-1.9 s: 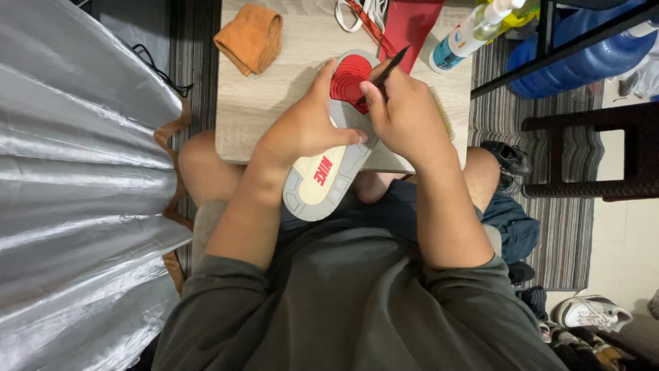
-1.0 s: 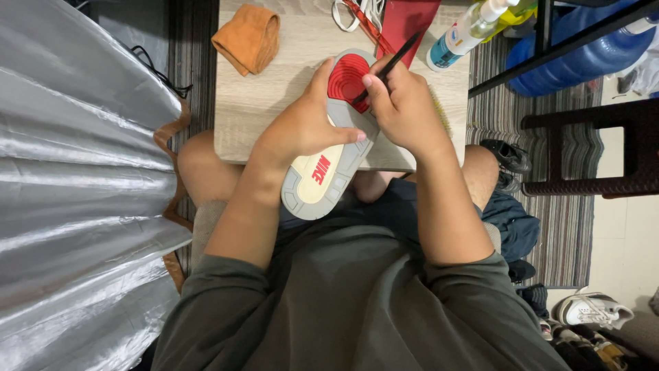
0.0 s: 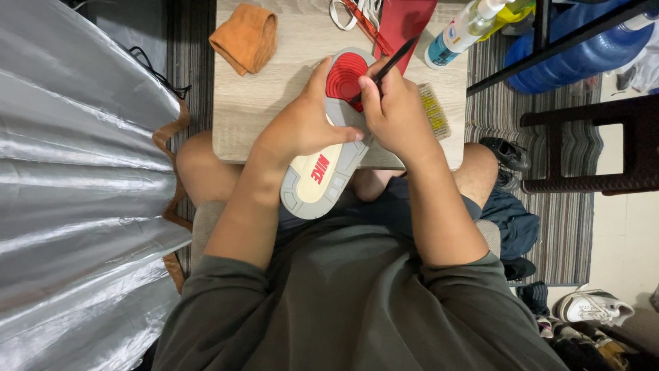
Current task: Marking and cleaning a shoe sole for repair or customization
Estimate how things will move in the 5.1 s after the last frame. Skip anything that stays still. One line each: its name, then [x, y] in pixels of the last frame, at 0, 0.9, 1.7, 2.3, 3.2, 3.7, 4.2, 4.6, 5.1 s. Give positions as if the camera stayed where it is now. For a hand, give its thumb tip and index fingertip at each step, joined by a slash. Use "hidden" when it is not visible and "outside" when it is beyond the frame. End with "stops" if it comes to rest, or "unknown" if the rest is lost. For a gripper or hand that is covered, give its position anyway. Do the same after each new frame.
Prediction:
black pointed stick tool: [383, 71] [392, 69] [393, 69] [393, 69] [386, 83] [393, 85] [409, 82] [413, 79] [394, 76]
right hand: [365, 81]/[370, 80] [367, 82]/[369, 81] [368, 84]/[369, 84] [367, 84]/[370, 84] [367, 88]/[363, 93] [373, 88]/[368, 91] [385, 84]/[388, 84] [392, 77]/[389, 82] [378, 81]/[378, 82]

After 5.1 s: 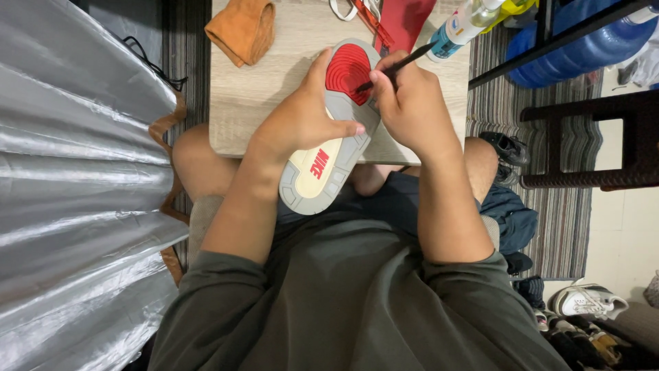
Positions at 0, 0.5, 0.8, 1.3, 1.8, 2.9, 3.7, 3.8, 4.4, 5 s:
black pointed stick tool: [394, 68] [379, 68] [385, 63] [384, 60] [386, 36] [393, 49] [381, 68] [386, 66] [373, 26] [373, 26]
right hand: [378, 74]/[378, 74] [362, 75]/[366, 77] [369, 73]/[374, 72] [367, 72]/[372, 69] [376, 51]/[373, 49] [376, 57]/[373, 66] [360, 77]/[370, 84] [369, 72]/[370, 77] [359, 50]/[355, 57] [359, 38]/[359, 53]

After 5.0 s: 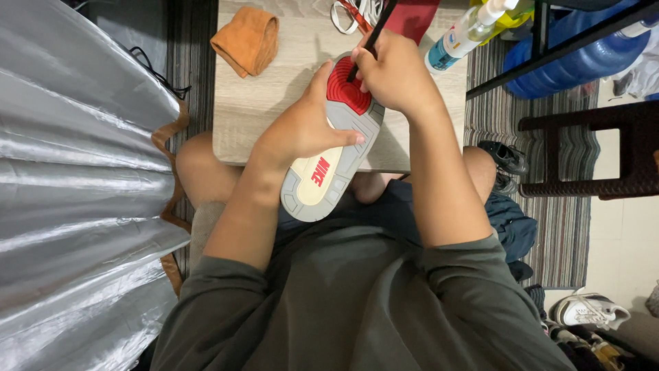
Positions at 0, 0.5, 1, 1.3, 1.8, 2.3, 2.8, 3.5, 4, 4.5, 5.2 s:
black pointed stick tool: [373, 39] [364, 41] [372, 46] [383, 48] [364, 51] [351, 66] [357, 38] [391, 44] [380, 46] [389, 48] [389, 46]
right hand: [360, 50]/[359, 65] [348, 61]/[348, 60] [356, 63]/[351, 67] [361, 66]/[353, 70] [345, 68]/[339, 68] [339, 86]/[336, 88] [336, 62]/[342, 64] [364, 61]/[368, 69] [358, 71]/[353, 74] [364, 62]/[365, 73] [359, 62]/[363, 76]

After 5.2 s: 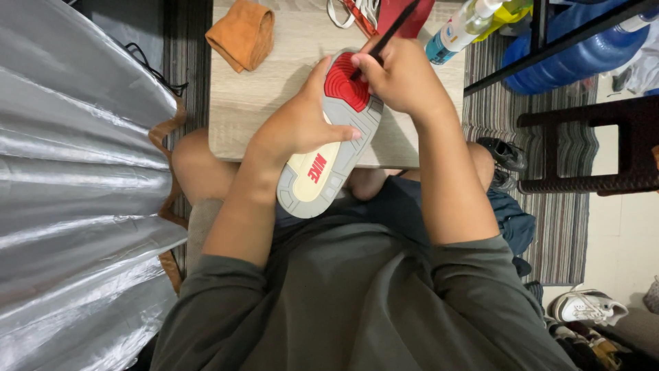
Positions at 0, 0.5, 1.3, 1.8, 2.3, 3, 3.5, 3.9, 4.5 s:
black pointed stick tool: [385, 39] [398, 66] [382, 90] [378, 86] [381, 89] [382, 90] [382, 91] [385, 87] [395, 87]
right hand: [356, 56]/[360, 71] [368, 71]/[372, 104] [348, 89]/[357, 102] [344, 89]/[356, 102] [346, 89]/[356, 103] [347, 89]/[355, 104] [349, 88]/[361, 110] [349, 88]/[359, 108] [370, 83]/[371, 88]

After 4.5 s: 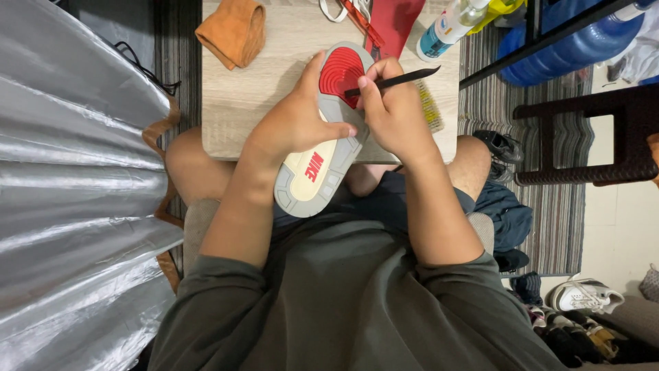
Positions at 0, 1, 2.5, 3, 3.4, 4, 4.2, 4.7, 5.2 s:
black pointed stick tool: [391, 81] [403, 72] [378, 78] [399, 71] [395, 75] [397, 80] [396, 83] [393, 91] [392, 92]
right hand: [365, 78]/[367, 83] [380, 72]/[373, 90] [356, 77]/[362, 88] [379, 68]/[371, 81] [377, 70]/[369, 81] [378, 73]/[370, 84] [376, 75]/[368, 86] [373, 79]/[364, 86] [374, 81]/[364, 86]

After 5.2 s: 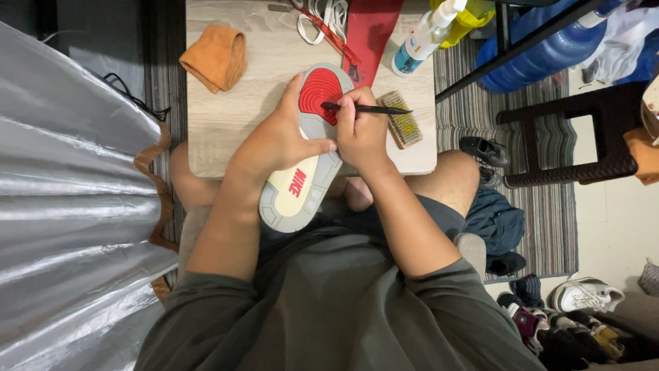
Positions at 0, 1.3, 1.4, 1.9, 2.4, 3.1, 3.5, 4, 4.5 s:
black pointed stick tool: [367, 108] [380, 87] [379, 86] [367, 85] [363, 85] [361, 85] [354, 67] [349, 63] [331, 49]
right hand: [348, 99]/[340, 104] [364, 81]/[361, 92] [360, 82]/[359, 90] [347, 84]/[349, 93] [345, 85]/[349, 93] [344, 90]/[347, 92] [339, 75]/[340, 81] [335, 75]/[337, 80] [319, 64]/[323, 74]

